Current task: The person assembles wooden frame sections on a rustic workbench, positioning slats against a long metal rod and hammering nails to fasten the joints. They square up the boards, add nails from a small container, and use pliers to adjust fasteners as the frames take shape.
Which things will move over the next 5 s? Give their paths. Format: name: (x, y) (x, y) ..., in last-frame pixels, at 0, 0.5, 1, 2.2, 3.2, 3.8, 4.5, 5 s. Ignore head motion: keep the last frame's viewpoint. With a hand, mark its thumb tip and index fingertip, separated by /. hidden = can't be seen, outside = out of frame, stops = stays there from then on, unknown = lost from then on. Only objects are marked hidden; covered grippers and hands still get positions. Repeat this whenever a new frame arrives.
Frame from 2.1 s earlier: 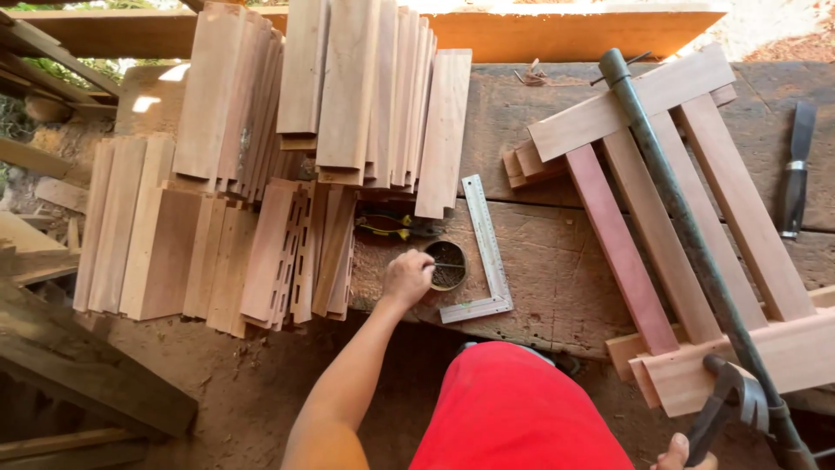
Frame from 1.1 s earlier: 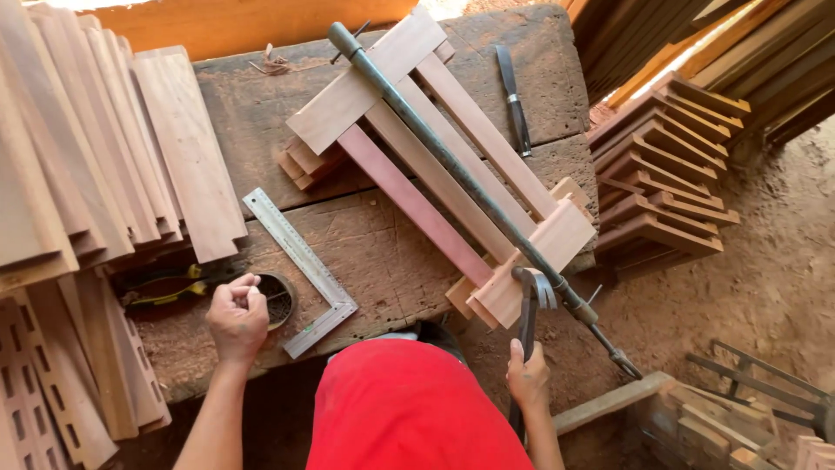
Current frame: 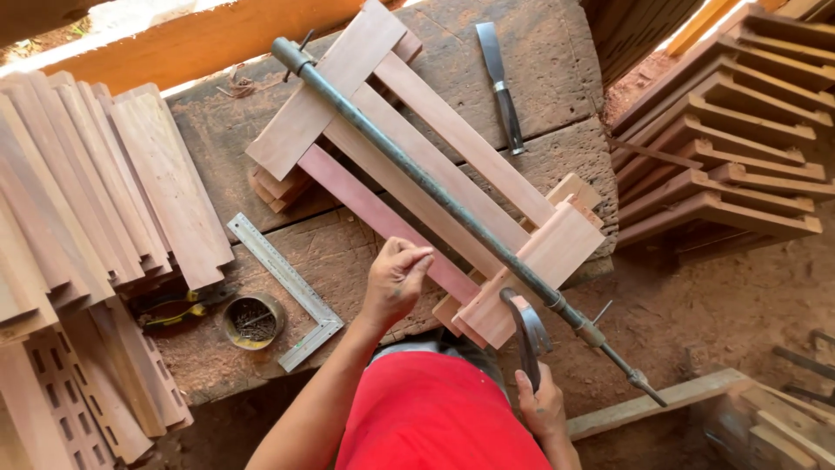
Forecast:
claw hammer: (527, 350) (517, 349) (509, 350) (533, 342) (550, 322) (568, 328) (547, 315) (548, 317)
left hand: (429, 258)/(434, 252) (512, 239)/(512, 234) (522, 242)/(515, 238) (516, 253)/(517, 242) (509, 250)/(520, 233) (454, 164)/(452, 149) (453, 157)/(452, 149) (449, 159)/(449, 152)
right hand: (521, 373)/(524, 369) (514, 372)/(510, 376) (503, 370)/(505, 368) (523, 366)/(516, 364) (535, 339)/(543, 332) (546, 349)/(550, 335) (537, 326)/(539, 331) (534, 330)/(541, 334)

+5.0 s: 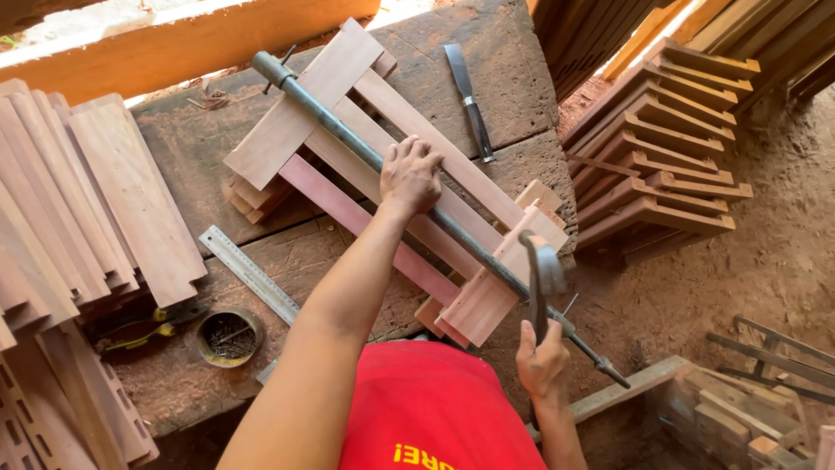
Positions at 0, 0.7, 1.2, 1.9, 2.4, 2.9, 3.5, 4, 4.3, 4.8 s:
claw hammer: (539, 309) (533, 308) (530, 308) (525, 308) (523, 322) (516, 320) (518, 318) (523, 320) stops
left hand: (437, 165)/(436, 159) (385, 221)/(391, 212) (224, 359)/(220, 356) (242, 346)/(244, 345) (241, 344)/(238, 343) (217, 365)/(218, 366) (386, 264)/(393, 253) (526, 215)/(521, 217) (531, 217)/(526, 217) (534, 218)/(530, 218)

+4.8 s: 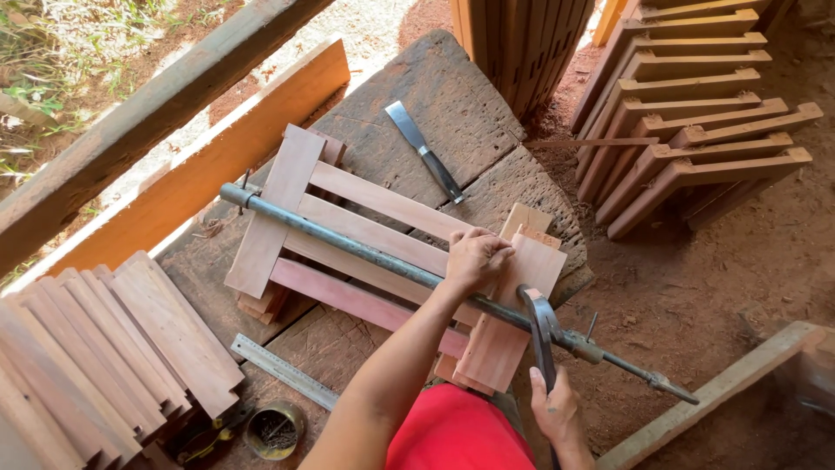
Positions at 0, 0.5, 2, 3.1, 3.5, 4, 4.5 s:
claw hammer: (543, 352) (548, 354) (546, 322) (575, 319) (580, 308) (561, 311) (547, 307)
left hand: (510, 250)/(508, 250) (512, 254)/(506, 254) (493, 250)/(503, 246) (430, 242)/(420, 206) (433, 243)/(424, 210) stops
right hand: (535, 373)/(543, 377) (540, 375)/(542, 380) (537, 340)/(542, 334) (558, 344)/(562, 335) (561, 330)/(573, 326) (540, 330)/(558, 326) (537, 322)/(556, 321)

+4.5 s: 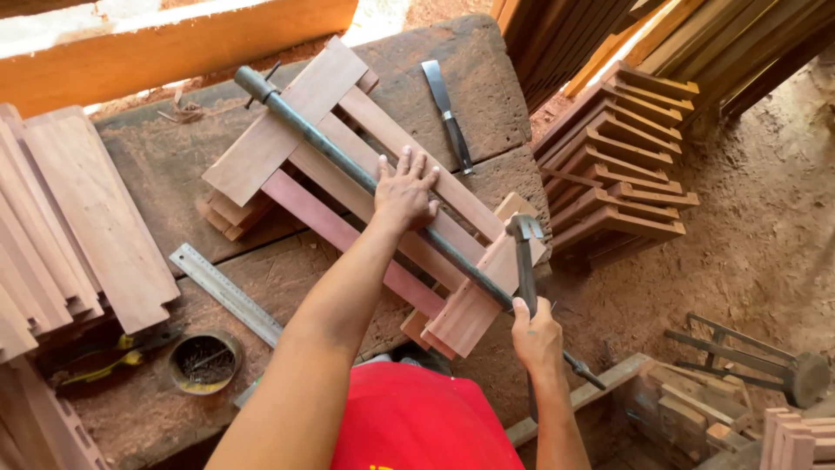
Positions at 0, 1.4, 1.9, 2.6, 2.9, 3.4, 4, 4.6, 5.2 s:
claw hammer: (527, 290) (477, 360) (478, 305) (470, 299) (481, 275) (468, 353) (414, 363) (344, 328) (363, 302)
yellow and black pliers: (117, 355) (117, 355) (117, 355) (117, 355) (117, 355) (117, 355) (117, 355) (117, 355) (157, 331)
left hand: (434, 203)/(434, 170) (425, 184)/(418, 175) (434, 217)/(420, 195) (438, 220)/(421, 196) (437, 219)/(421, 197) (437, 222)/(426, 198) (290, 368)/(289, 363) (199, 384)/(198, 378) (160, 355)/(142, 313)
right hand: (518, 301)/(529, 304) (468, 380)/(471, 382) (481, 306)/(474, 311) (476, 295)/(468, 313) (482, 271)/(475, 287) (463, 378)/(464, 379) (442, 403)/(442, 387) (370, 329)/(371, 299) (425, 353)/(430, 341)

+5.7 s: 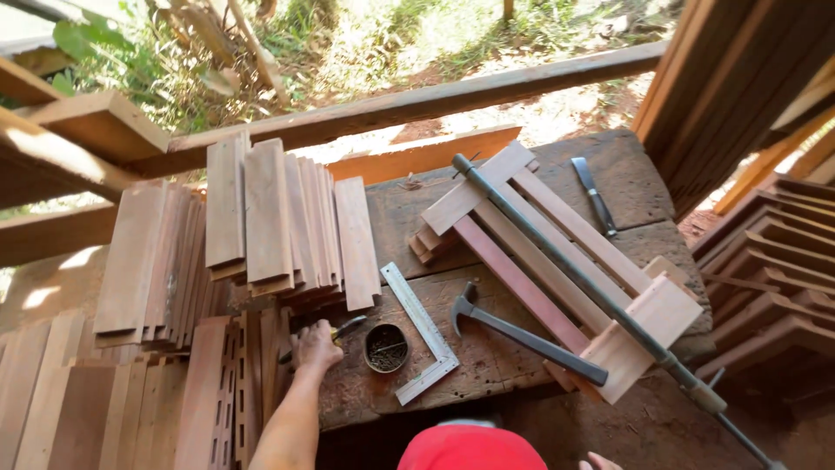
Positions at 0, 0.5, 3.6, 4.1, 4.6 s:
yellow and black pliers: (331, 337) (335, 396) (506, 390) (545, 382) (613, 401)
left hand: (340, 348)/(325, 333) (348, 394)/(344, 390) (455, 324)/(459, 320) (520, 336)/(522, 330) (524, 344)/(521, 339)

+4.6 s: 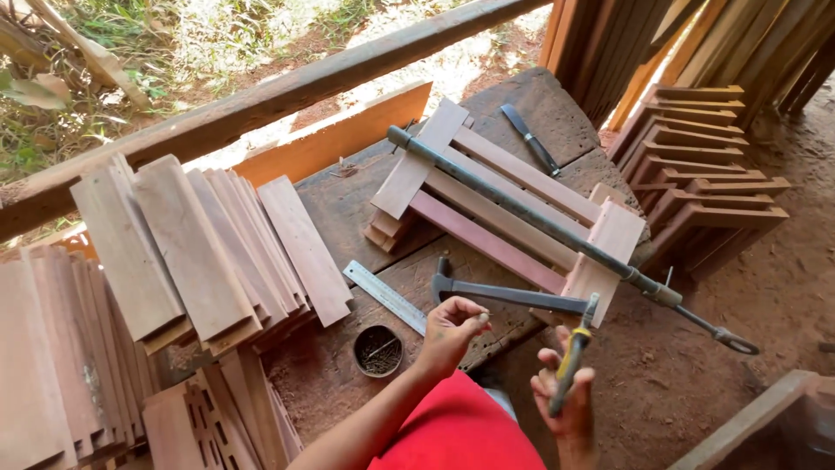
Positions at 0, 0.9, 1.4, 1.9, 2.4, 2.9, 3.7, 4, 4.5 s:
yellow and black pliers: (574, 350) (520, 366) (534, 383) (549, 406) (550, 412) (548, 409) (496, 359) (497, 371) (496, 388)
left hand: (482, 318)/(478, 314) (507, 362)/(504, 357) (511, 391)/(514, 384) (524, 429)/(526, 413) (524, 426)/(525, 412) (524, 423)/(523, 410) (486, 353)/(491, 343) (478, 361)/(475, 365) (480, 363)/(470, 378)
right hand: (592, 375)/(560, 330) (488, 387)/(488, 358) (507, 384)/(513, 361) (517, 389)/(540, 357) (523, 391)/(538, 372) (529, 432)/(540, 404) (487, 385)/(483, 368) (491, 395)/(495, 383) (493, 408)/(500, 401)

